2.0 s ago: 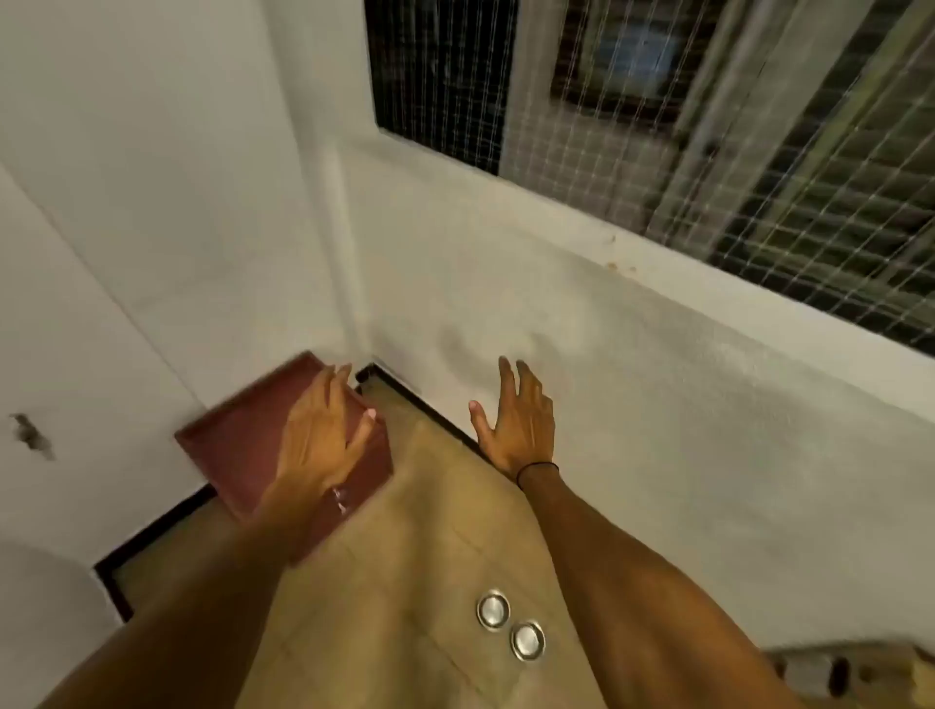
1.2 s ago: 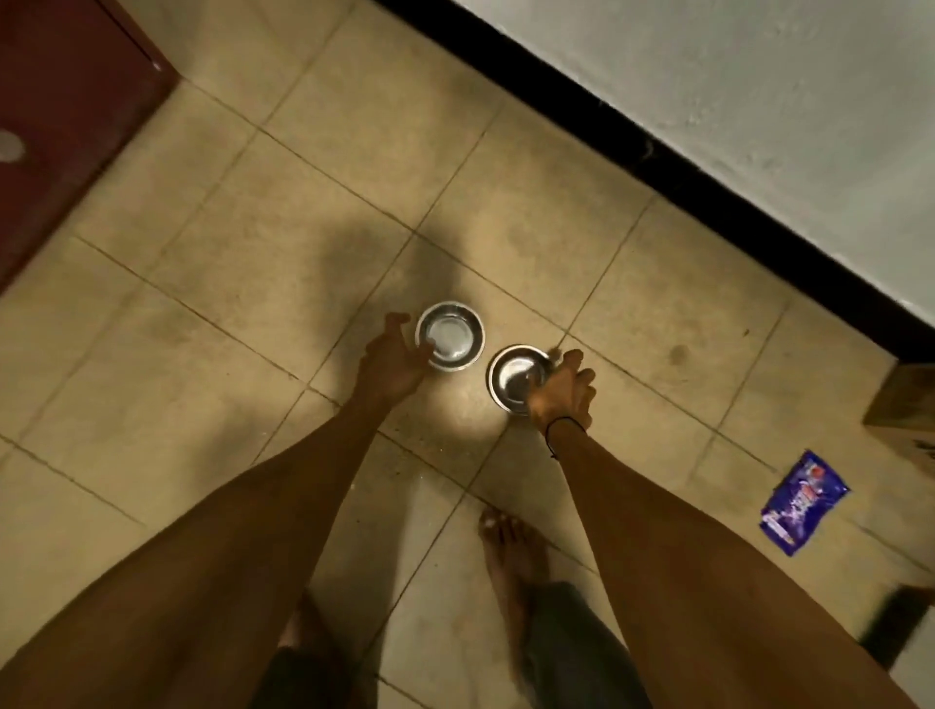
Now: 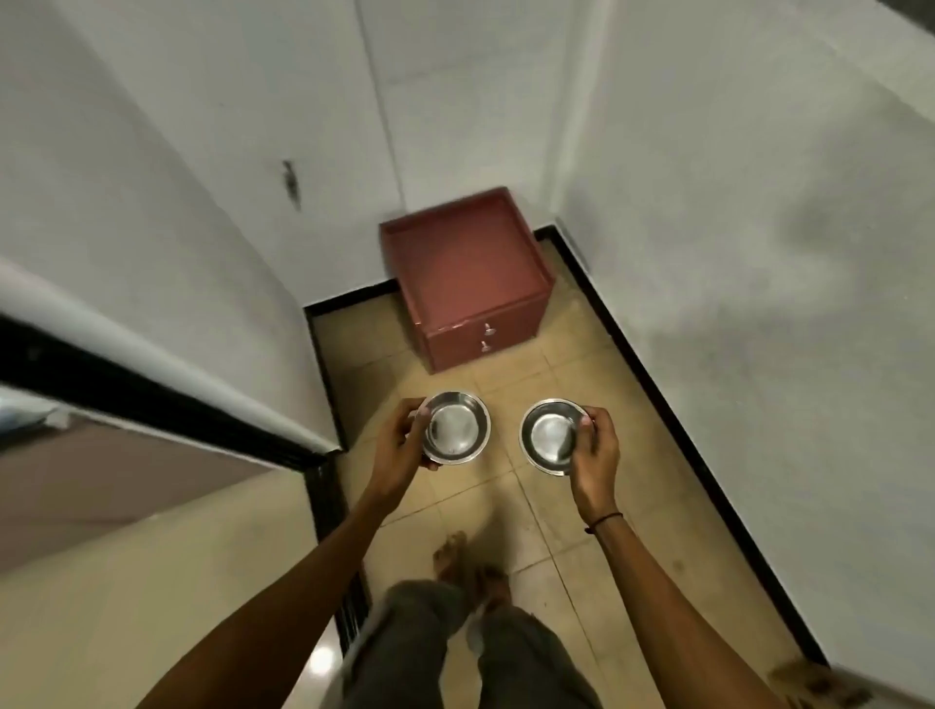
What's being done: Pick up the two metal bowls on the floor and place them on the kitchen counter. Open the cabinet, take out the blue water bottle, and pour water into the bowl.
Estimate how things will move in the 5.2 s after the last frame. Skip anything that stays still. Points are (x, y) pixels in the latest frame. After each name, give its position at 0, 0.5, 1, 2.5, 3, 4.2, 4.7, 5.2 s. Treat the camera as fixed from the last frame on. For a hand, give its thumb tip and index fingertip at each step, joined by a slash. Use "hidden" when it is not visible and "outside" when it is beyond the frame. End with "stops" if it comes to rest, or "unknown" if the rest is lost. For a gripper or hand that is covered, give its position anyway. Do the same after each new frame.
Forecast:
small steel bowl: (453, 427) (57, 578) outside outside stops
small steel bowl: (557, 436) (196, 506) outside outside stops
left hand: (430, 411)/(441, 408) (36, 581)/(64, 574) outside outside outside unknown
right hand: (585, 420)/(571, 420) (236, 460)/(232, 469) outside outside outside unknown

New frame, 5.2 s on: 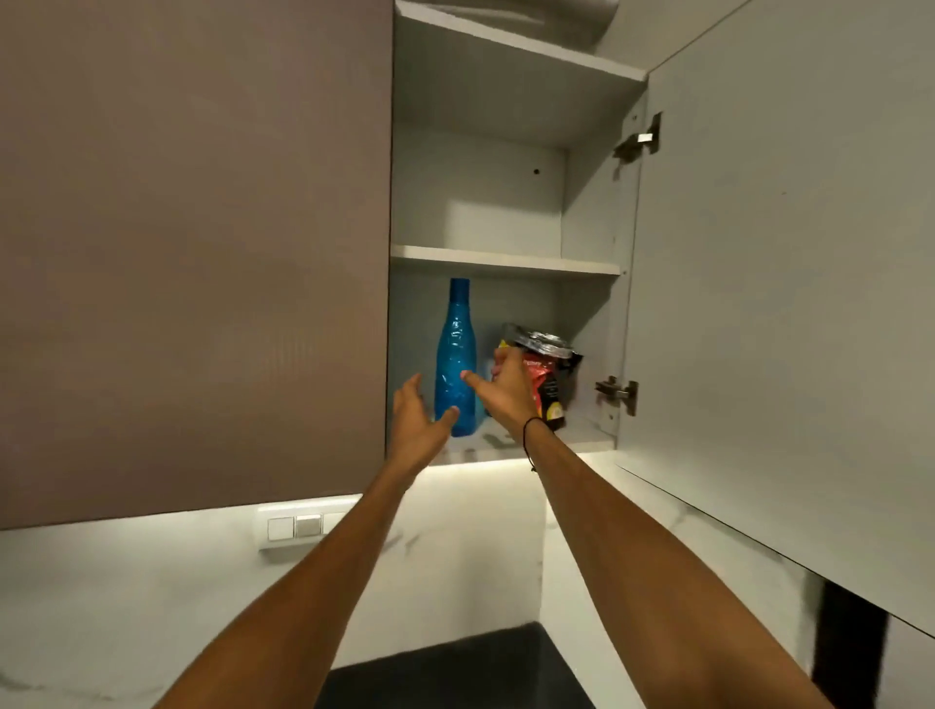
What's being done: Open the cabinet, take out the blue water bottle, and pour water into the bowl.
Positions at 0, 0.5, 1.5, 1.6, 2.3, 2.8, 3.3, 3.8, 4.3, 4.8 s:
blue water bottle: (457, 363) (454, 359) (477, 676) outside outside outside outside outside stops
left hand: (455, 410)/(418, 376) (457, 391)/(427, 364) outside/(459, 683) outside/(452, 699) outside outside outside outside outside outside
right hand: (460, 376)/(492, 358) (431, 365)/(466, 342) (446, 708)/(483, 645) outside/(475, 687) outside outside outside outside stops

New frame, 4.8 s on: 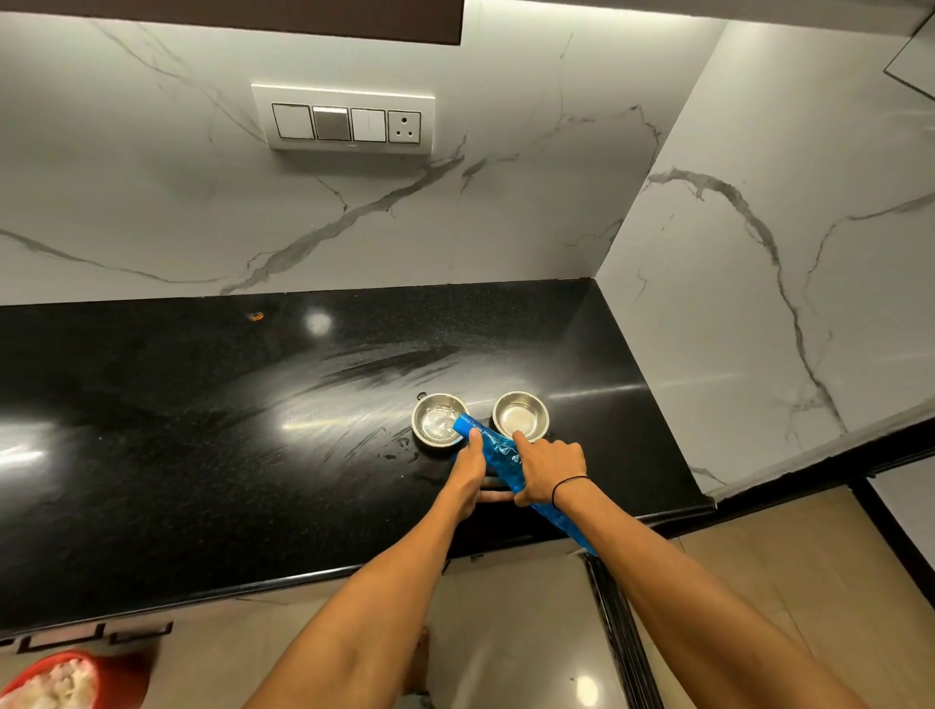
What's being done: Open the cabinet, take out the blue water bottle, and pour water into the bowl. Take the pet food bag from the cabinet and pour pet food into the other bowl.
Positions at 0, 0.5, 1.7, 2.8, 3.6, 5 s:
blue water bottle: (516, 474) (517, 474) (542, 409) (570, 296) (568, 303) (568, 303)
red pet food bag: outside outside outside outside outside (852, 280)
left hand: (478, 430)/(498, 445) (477, 431)/(495, 445) (559, 418)/(549, 380) (601, 275)/(584, 254) outside (810, 300)/(718, 221)
right hand: (513, 500)/(520, 441) (512, 501)/(519, 440) (528, 418)/(554, 380) (580, 282)/(608, 265) outside (917, 229)/(924, 217)

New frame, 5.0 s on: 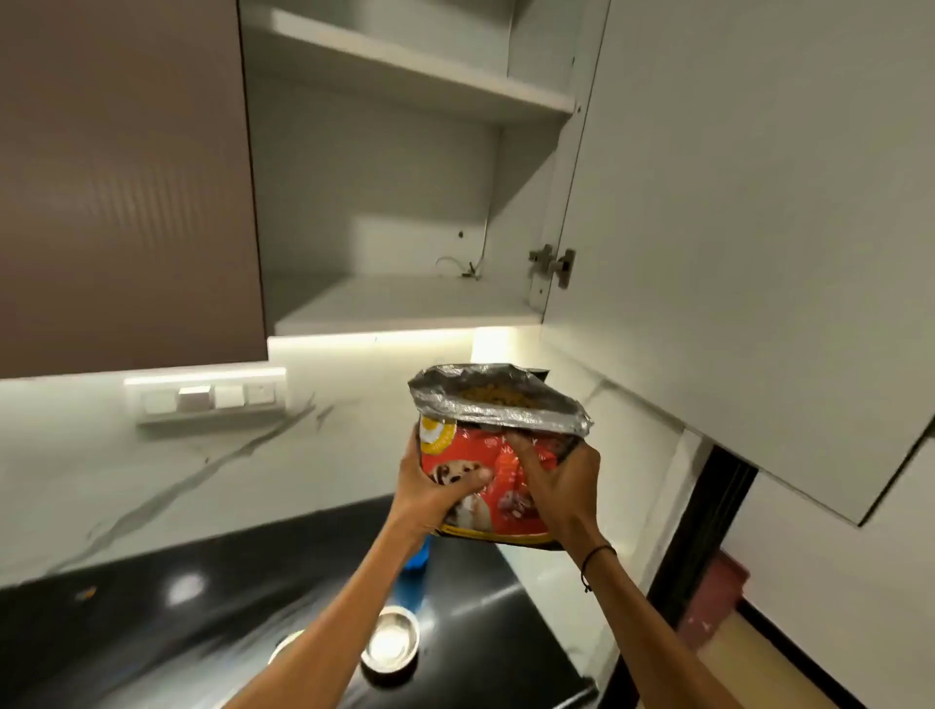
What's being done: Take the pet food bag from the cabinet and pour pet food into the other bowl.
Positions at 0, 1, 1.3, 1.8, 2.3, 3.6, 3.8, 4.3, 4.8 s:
red pet food bag: (497, 460) (471, 654) (465, 646) (469, 651) (470, 647) (470, 644) (470, 637) (477, 615) (494, 614)
left hand: (493, 475)/(453, 433) (453, 625)/(429, 617) (439, 616)/(431, 616) (433, 613)/(435, 630) (426, 612)/(446, 625) (436, 609)/(441, 620) (443, 606)/(437, 607) (454, 600)/(434, 592) (455, 580)/(458, 606)
right hand: (513, 429)/(530, 419) (488, 636)/(501, 625) (473, 626)/(488, 612) (467, 628)/(480, 610) (465, 629)/(477, 616) (469, 627)/(484, 609) (480, 621)/(493, 605) (506, 622)/(505, 593) (536, 576)/(531, 587)

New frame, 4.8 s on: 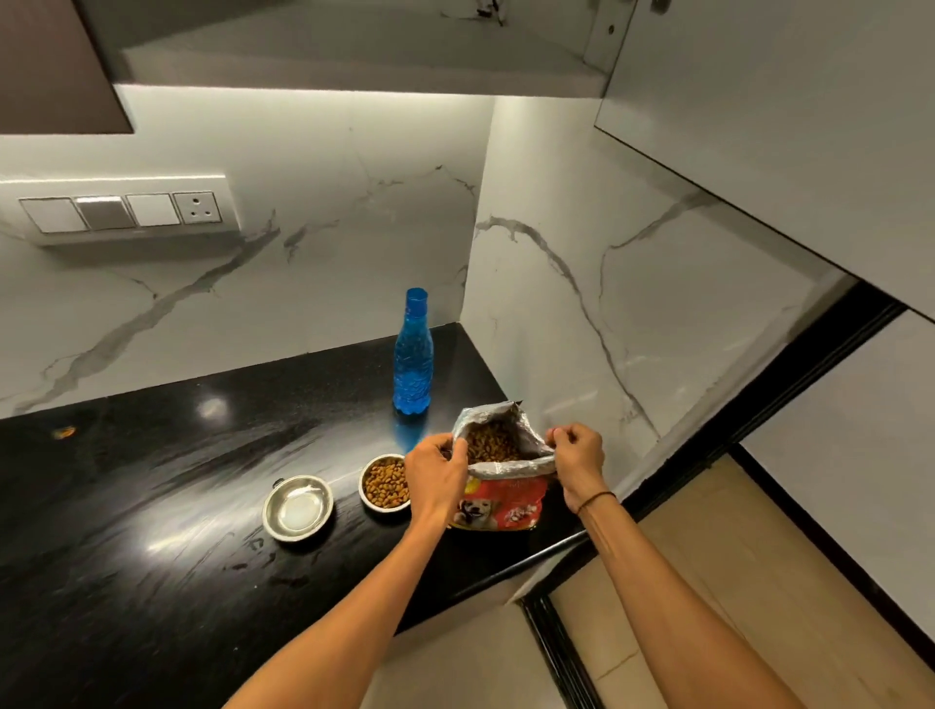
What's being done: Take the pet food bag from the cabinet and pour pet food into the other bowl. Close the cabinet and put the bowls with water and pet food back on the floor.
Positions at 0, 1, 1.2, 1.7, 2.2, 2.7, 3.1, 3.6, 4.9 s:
brown cabinet door: (796, 117) (796, 117) (796, 117) (796, 117) outside outside outside (262, 126) (262, 126)
red pet food bag: (500, 471) (477, 425) stops
left hand: (458, 440)/(460, 468) (453, 374)/(448, 389) (494, 339)/(490, 348) outside unknown
right hand: (550, 437)/(544, 448) (530, 388)/(547, 382) (549, 351)/(558, 348) unknown

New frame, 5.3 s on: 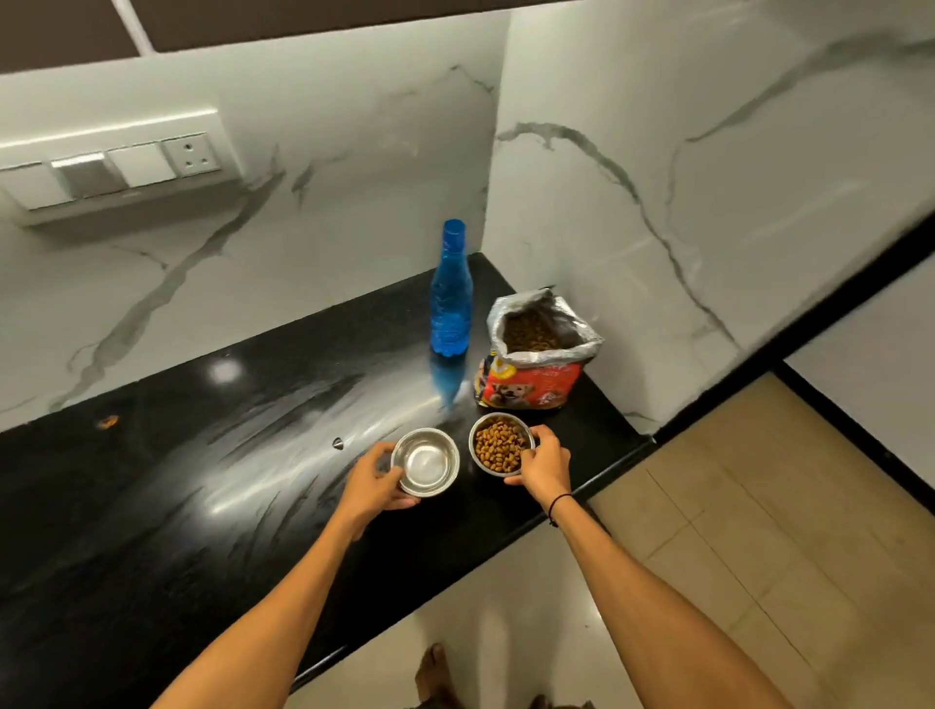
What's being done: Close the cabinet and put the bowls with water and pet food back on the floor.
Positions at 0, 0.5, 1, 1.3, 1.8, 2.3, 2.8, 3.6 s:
small steel bowl: (425, 462) (622, 510) (874, 543) outside outside outside outside (810, 480)
small steel bowl: (501, 444) (705, 514) outside outside outside outside outside (836, 515)
left hand: (399, 474)/(405, 454) (587, 511)/(594, 493) (836, 530)/(834, 514) (914, 499)/(920, 489) outside outside (934, 423)/outside (792, 476)/(802, 472)
right hand: (533, 453)/(524, 438) (734, 534)/(724, 511) outside outside outside outside outside (848, 530)/(847, 524)

